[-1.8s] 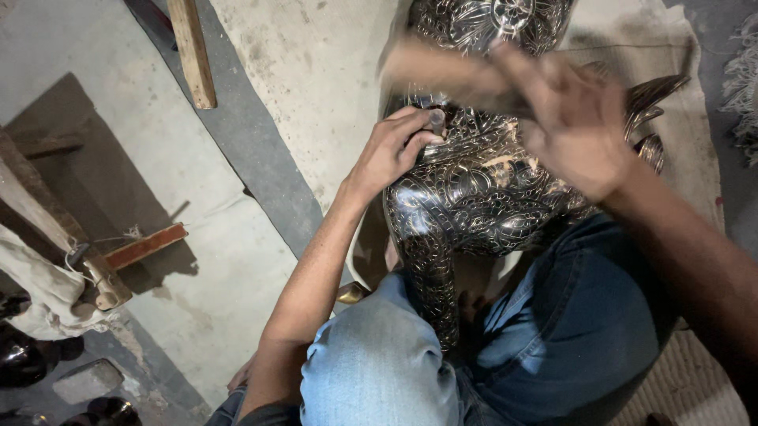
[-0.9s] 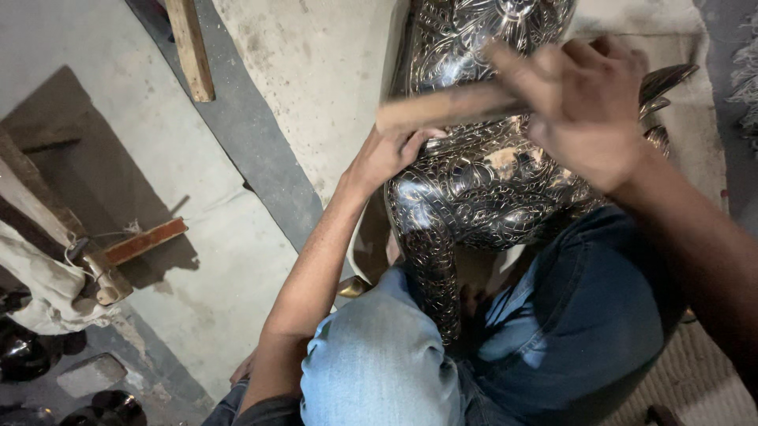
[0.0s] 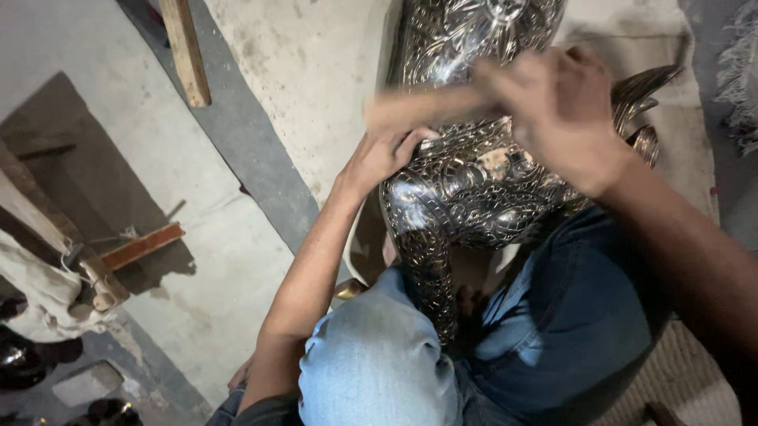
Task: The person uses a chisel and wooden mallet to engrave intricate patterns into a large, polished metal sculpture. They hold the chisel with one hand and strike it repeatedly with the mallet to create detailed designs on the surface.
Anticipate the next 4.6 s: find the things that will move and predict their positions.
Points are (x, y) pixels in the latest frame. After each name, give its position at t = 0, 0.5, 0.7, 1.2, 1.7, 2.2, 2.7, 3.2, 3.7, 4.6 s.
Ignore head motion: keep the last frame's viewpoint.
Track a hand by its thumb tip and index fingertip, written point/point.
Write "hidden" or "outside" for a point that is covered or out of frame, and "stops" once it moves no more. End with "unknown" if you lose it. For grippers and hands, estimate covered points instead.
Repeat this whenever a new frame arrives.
wooden mallet stick: (456, 103) (459, 95) (457, 98) (451, 109) (464, 77) (451, 107) (454, 98) (444, 108) (449, 101) (421, 94)
left hand: (436, 128)/(441, 105) (435, 131)/(443, 110) (434, 130)/(440, 112) (431, 128)/(439, 107) (431, 130)/(441, 119) (431, 126)/(441, 116) (437, 128)/(441, 116) (433, 129)/(441, 120) (429, 129)/(432, 117) (429, 132)/(433, 120)
right hand: (524, 111)/(488, 64) (521, 106)/(506, 75) (524, 91)/(496, 73) (517, 101)/(502, 85) (514, 110)/(504, 83) (515, 97)/(487, 69) (519, 100)/(486, 62) (507, 106)/(482, 73) (511, 88)/(497, 74) (490, 108)/(439, 58)

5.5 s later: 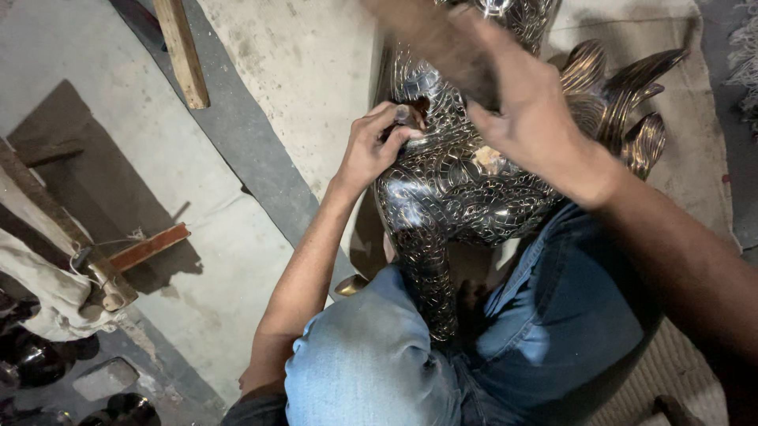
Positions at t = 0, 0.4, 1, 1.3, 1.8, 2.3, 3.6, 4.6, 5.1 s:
wooden mallet stick: (438, 41) (403, 81) (410, 103) (405, 92) (405, 90) (411, 104) (411, 63) (377, 52) (385, 79)
small steel chisel: (404, 117) (404, 119) hidden hidden hidden hidden (385, 115) (392, 119) (395, 116)
right hand: (497, 93)/(447, 47) (485, 103)/(433, 48) (476, 89)/(424, 66) (489, 102)/(429, 60) (491, 114)/(437, 54) (481, 94)/(429, 68) (480, 105)/(450, 43) (459, 90)/(414, 20) (467, 95)/(424, 62)

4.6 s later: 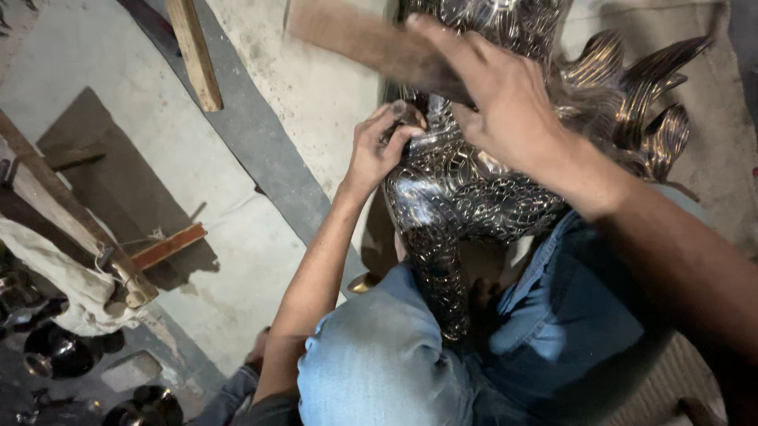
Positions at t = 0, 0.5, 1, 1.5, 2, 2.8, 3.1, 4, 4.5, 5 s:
wooden mallet stick: (385, 50) (393, 76) (406, 101) (403, 97) (397, 90) (410, 101) (409, 96) (400, 88) (390, 62) (383, 96)
right hand: (469, 86)/(421, 15) (477, 90)/(433, 58) (475, 75)/(421, 47) (480, 90)/(443, 64) (485, 89)/(465, 71) (489, 84)/(468, 66) (480, 80)/(466, 64) (490, 90)/(463, 69) (488, 92)/(454, 53) (472, 101)/(438, 64)

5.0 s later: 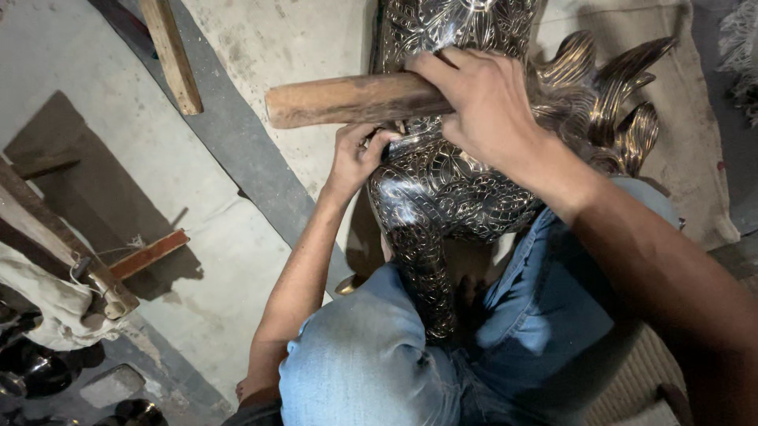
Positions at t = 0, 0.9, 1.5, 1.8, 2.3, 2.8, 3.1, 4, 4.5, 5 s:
wooden mallet stick: (365, 98) (383, 98) (355, 84) (379, 104) (372, 89) (356, 69) (368, 100) (363, 64) (386, 102) (418, 53)
small steel chisel: (380, 122) (379, 126) (379, 123) (380, 122) (381, 121) (377, 116) (383, 125) (382, 109) (379, 108) (376, 106)
left hand: (400, 124)/(407, 118) (398, 122)/(400, 114) (395, 123)/(398, 117) (395, 123)/(397, 116) (393, 124)/(398, 121) (393, 124)/(399, 119) (395, 124)/(401, 119) (401, 122)/(397, 117) (397, 122)/(400, 115) (400, 112)/(398, 101)
right hand: (452, 102)/(418, 66) (447, 81)/(438, 63) (444, 106)/(411, 64) (442, 81)/(433, 68) (460, 101)/(425, 52) (453, 97)/(405, 46) (445, 84)/(398, 51) (466, 72)/(405, 35) (458, 76)/(408, 62) (507, 66)/(465, 28)

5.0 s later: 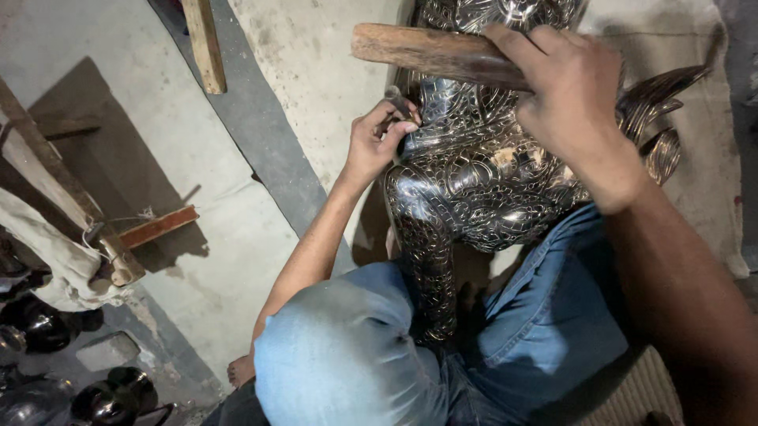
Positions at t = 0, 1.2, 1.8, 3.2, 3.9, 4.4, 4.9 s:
wooden mallet stick: (448, 56) (531, 32) (565, 97) (593, 107) (580, 107) (600, 82) (620, 54)
small steel chisel: (399, 104) (367, 75) (484, 55) outside (546, 54) (524, 73) (522, 71)
large engraved metal sculpture: (489, 144) (517, 143) (517, 136) (539, 138) (490, 138) stops
left hand: (422, 112)/(421, 101) (399, 74)/(395, 55) (509, 67)/(503, 36) (561, 6)/outside (544, 79)/(556, 38) (506, 99)/(524, 59) (501, 99)/(522, 59)
right hand: (535, 77)/(497, 35) (599, 84)/(591, 39) (556, 155)/(574, 114) (624, 142)/(592, 138) (550, 162)/(587, 136) (593, 138)/(634, 94) (592, 105)/(657, 46)

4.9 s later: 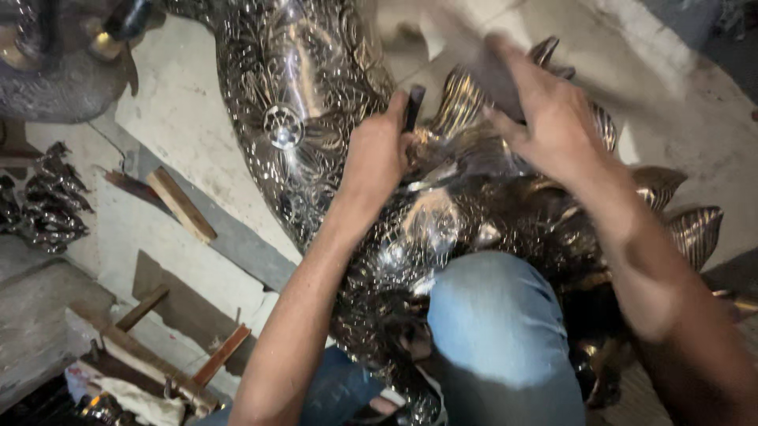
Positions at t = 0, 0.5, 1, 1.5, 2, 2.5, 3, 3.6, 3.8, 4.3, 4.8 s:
wooden mallet stick: (476, 57) (465, 52) (452, 76) (429, 90) (447, 83) (470, 58) (441, 84) (490, 64) (512, 50) (440, 88) (519, 49)
small steel chisel: (412, 108) (412, 114) (409, 122) (410, 126) (414, 128) (415, 123) stops
left hand: (410, 140)/(404, 100) (411, 146)/(403, 106) (407, 148)/(401, 114) (405, 152)/(404, 118) (412, 156)/(406, 126) (410, 149)/(410, 120) (411, 150)/(409, 120) (408, 149)/(411, 120) (407, 147)/(413, 120) (408, 147)/(411, 117) (410, 147)/(411, 114)
right hand: (488, 110)/(501, 35) (474, 93)/(489, 19) (486, 122)/(485, 61) (492, 132)/(471, 76) (500, 139)/(507, 103) (493, 125)/(497, 82) (490, 131)/(479, 91) (492, 115)/(499, 69) (492, 101)/(508, 50) (514, 130)/(493, 78) (488, 94)/(535, 20)

